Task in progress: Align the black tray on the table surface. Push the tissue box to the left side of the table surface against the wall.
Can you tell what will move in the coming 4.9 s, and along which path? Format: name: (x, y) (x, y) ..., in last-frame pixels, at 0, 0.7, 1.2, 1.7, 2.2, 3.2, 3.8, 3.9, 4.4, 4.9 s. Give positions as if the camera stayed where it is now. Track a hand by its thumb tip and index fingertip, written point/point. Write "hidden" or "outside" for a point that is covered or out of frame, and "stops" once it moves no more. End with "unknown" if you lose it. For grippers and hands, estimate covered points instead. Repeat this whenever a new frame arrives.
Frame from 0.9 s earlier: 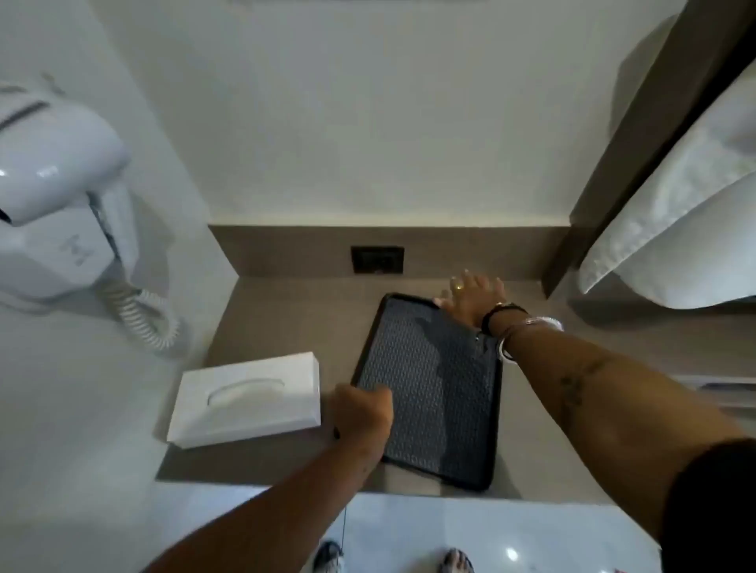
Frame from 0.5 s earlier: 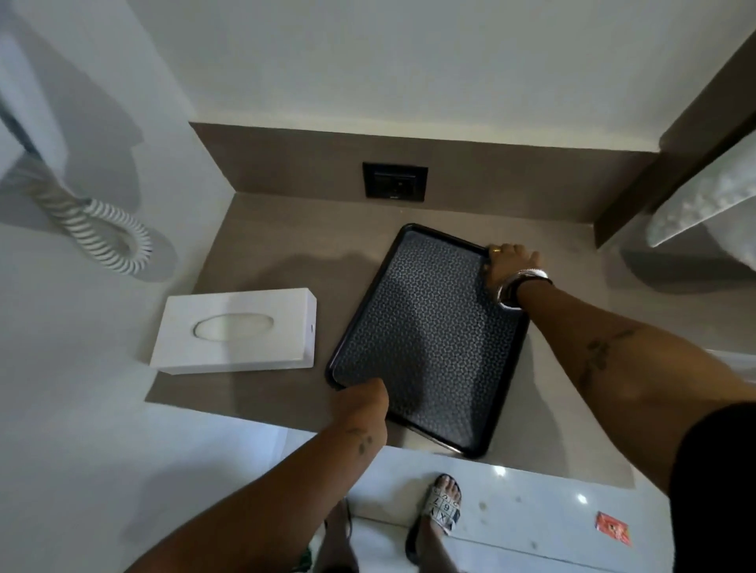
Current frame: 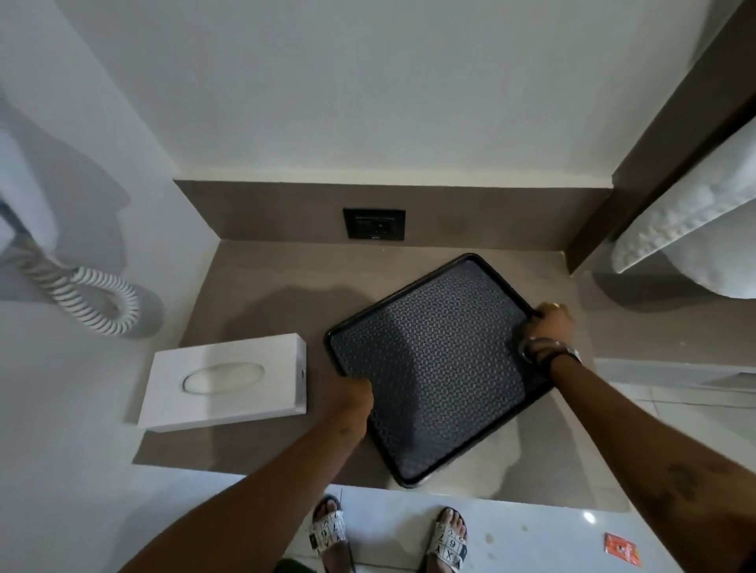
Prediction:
black rectangular tray: (439, 362) (421, 356) (422, 354) (422, 347) (418, 310) (420, 304) stops
white tissue box: (224, 380) (224, 380) (224, 380) (224, 380) (224, 380) (224, 380) (225, 364) (228, 342) (231, 278) (224, 283)
left hand: (353, 375)/(345, 373) (334, 337)/(336, 338) (401, 396)/(372, 355) (399, 421)/(381, 377) (389, 366)/(375, 326) (264, 398)/(260, 317) (246, 399)/(234, 319) (258, 371)/(228, 299) (270, 276)/(203, 259) (279, 302)/(236, 264)
right hand: (535, 322)/(535, 322) (516, 378)/(519, 373) (440, 414)/(468, 380) (418, 422)/(443, 387) (410, 378)/(435, 348) (322, 437)/(339, 391) (314, 445)/(331, 392) stops

